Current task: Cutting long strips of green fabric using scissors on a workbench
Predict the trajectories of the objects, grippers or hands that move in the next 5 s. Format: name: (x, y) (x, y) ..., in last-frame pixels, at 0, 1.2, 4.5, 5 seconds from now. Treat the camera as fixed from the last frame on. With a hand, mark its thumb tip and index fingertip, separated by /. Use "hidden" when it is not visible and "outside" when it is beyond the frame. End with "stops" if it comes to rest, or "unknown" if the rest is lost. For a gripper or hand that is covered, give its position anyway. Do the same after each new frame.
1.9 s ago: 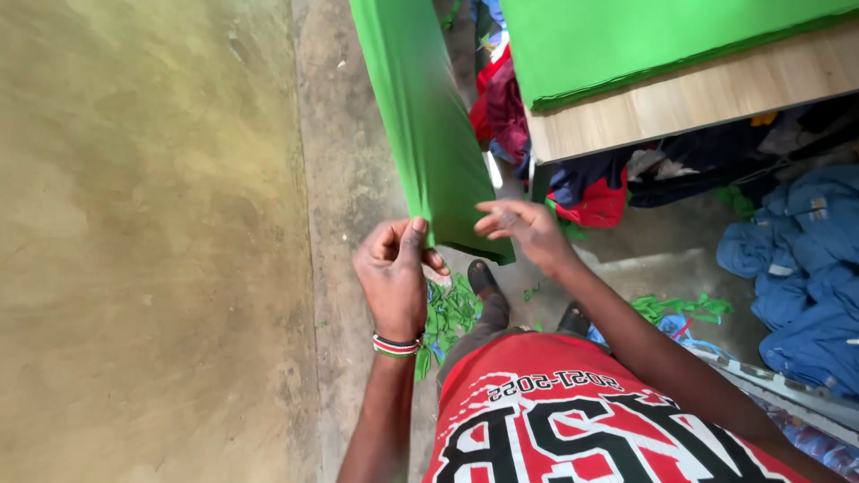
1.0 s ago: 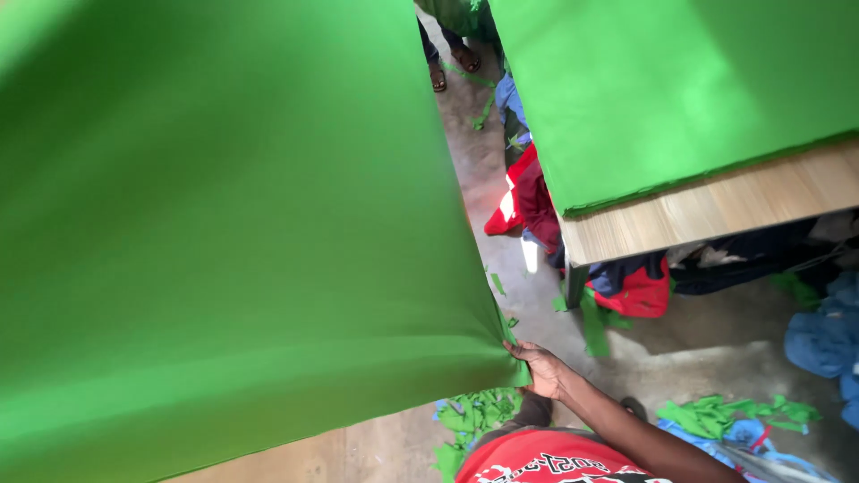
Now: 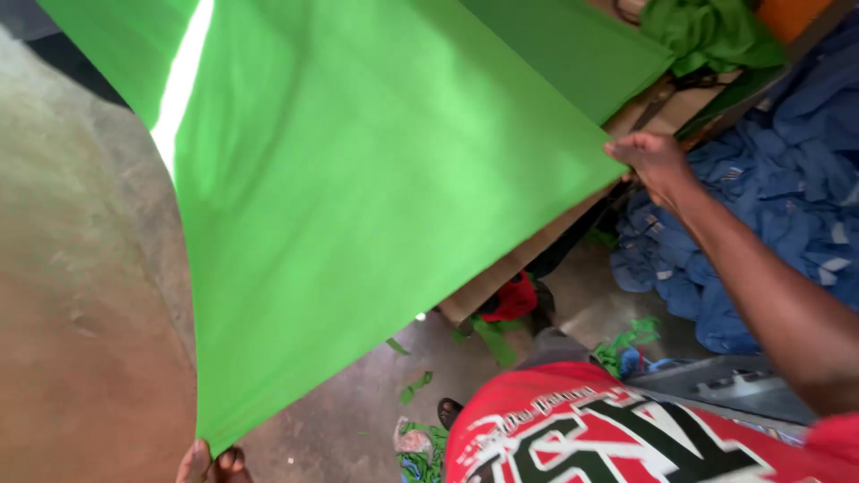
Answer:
green fabric sheet: (356, 154) (436, 132) hidden hidden
left hand: (212, 426)/(221, 425) (410, 254)/(407, 257) outside/(494, 0) unknown
right hand: (609, 138)/(615, 140) (656, 40)/(667, 38) unknown

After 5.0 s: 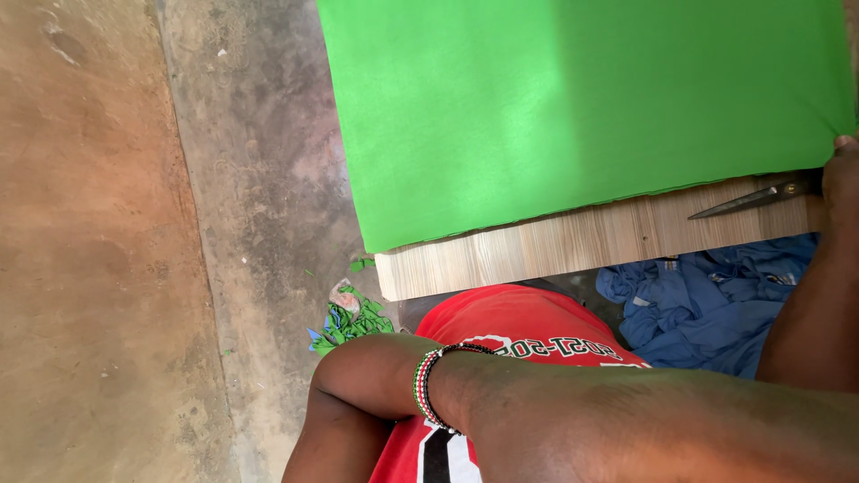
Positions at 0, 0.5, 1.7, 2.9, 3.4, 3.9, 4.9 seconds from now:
green fabric sheet: hidden (559, 64) outside stops

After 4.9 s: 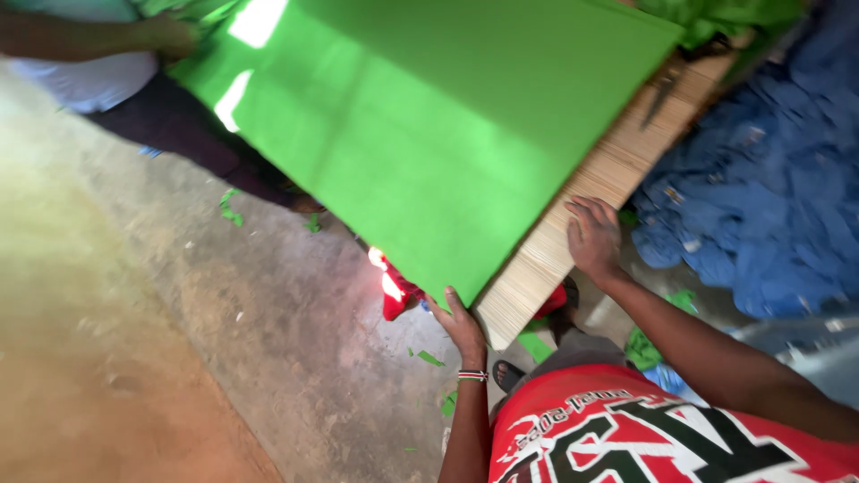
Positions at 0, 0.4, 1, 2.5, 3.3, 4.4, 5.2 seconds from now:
left hand: (448, 288)/(425, 294) (446, 287)/(424, 291) (445, 288)/(423, 293) (443, 294)/(421, 293) (444, 293)/(422, 293) (450, 293)/(429, 293) (517, 465)/(524, 466)
right hand: (571, 216)/(565, 204) (567, 215)/(563, 204) (566, 217)/(562, 205) (569, 219)/(564, 206) (570, 220)/(564, 206) (577, 219)/(569, 205) (592, 222)/(588, 204)

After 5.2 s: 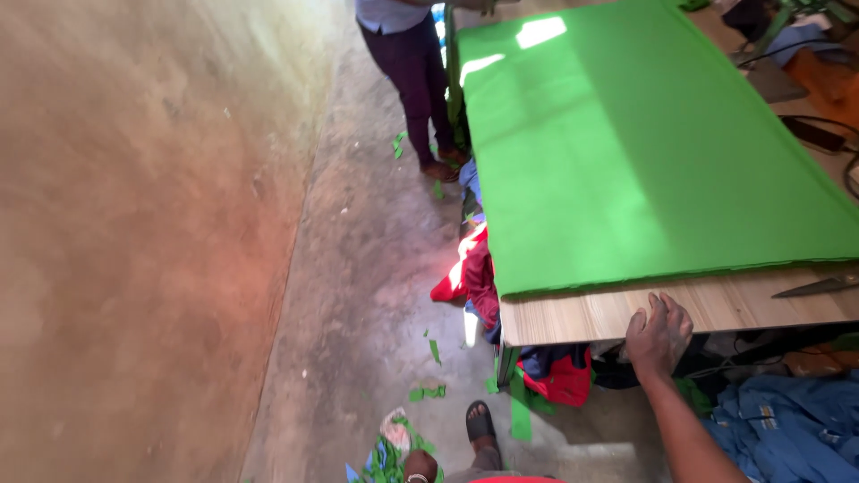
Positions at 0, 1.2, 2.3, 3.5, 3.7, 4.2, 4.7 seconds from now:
left hand: (431, 456)/(435, 463) (416, 479)/outside outside (411, 469)/(408, 473) (409, 468)/(406, 468) (417, 451)/(413, 455) (450, 437)/(439, 443)
right hand: (646, 311)/(654, 296) (633, 320)/(650, 297) stops

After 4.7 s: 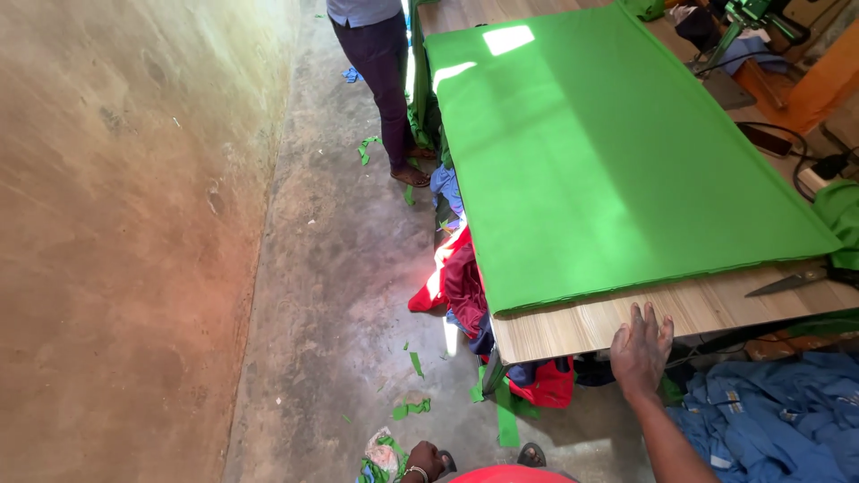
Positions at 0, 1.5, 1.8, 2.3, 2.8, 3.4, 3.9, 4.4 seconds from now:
green fabric sheet: (421, 87) (421, 87) (421, 87) (421, 87) (421, 87) (321, 298) (370, 283) (378, 303)
left hand: (446, 457)/(436, 464) (418, 464)/(419, 471) (417, 460)/(422, 462) (378, 468)/(377, 465) (293, 356)/(327, 349) (416, 416)/(420, 402) (362, 450)/(366, 388) (261, 464)/(260, 460)
right hand: (625, 327)/(637, 307) (642, 328)/(652, 309) (635, 330)/(641, 315) (523, 404)/(518, 396) (482, 292)/(463, 283) (423, 318)/(408, 323) (425, 374)/(413, 374) (495, 403)/(488, 397)

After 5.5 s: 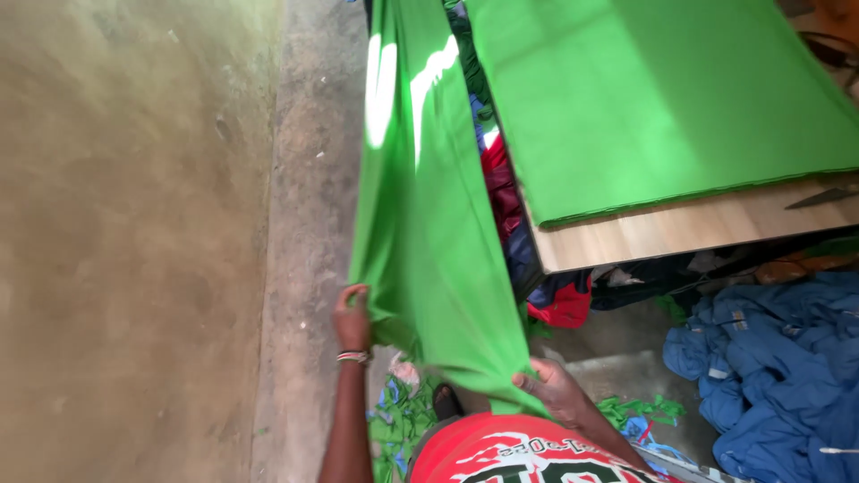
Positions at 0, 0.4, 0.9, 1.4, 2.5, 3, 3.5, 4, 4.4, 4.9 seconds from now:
green fabric sheet: (429, 201) (467, 229) (471, 210) (449, 223) (456, 209) (471, 197) (451, 194) (450, 187) (448, 190) (448, 194)
left hand: (367, 290)/(369, 287) (435, 295)/(438, 290) (510, 301)/(502, 300) (317, 323)/(318, 324) (347, 340)/(358, 337) (394, 317)/(400, 322) (409, 323)/(411, 312) (330, 333)/(335, 317) (383, 316)/(385, 305) (348, 334)/(354, 325)
right hand: (521, 375)/(506, 362) (532, 319)/(531, 318) (525, 325)/(519, 329) (624, 271)/(618, 269) (637, 320)/(631, 321) (629, 281)/(626, 282) (553, 292)/(550, 292) (631, 263)/(628, 264) (584, 273)/(581, 277) (618, 256)/(616, 258)

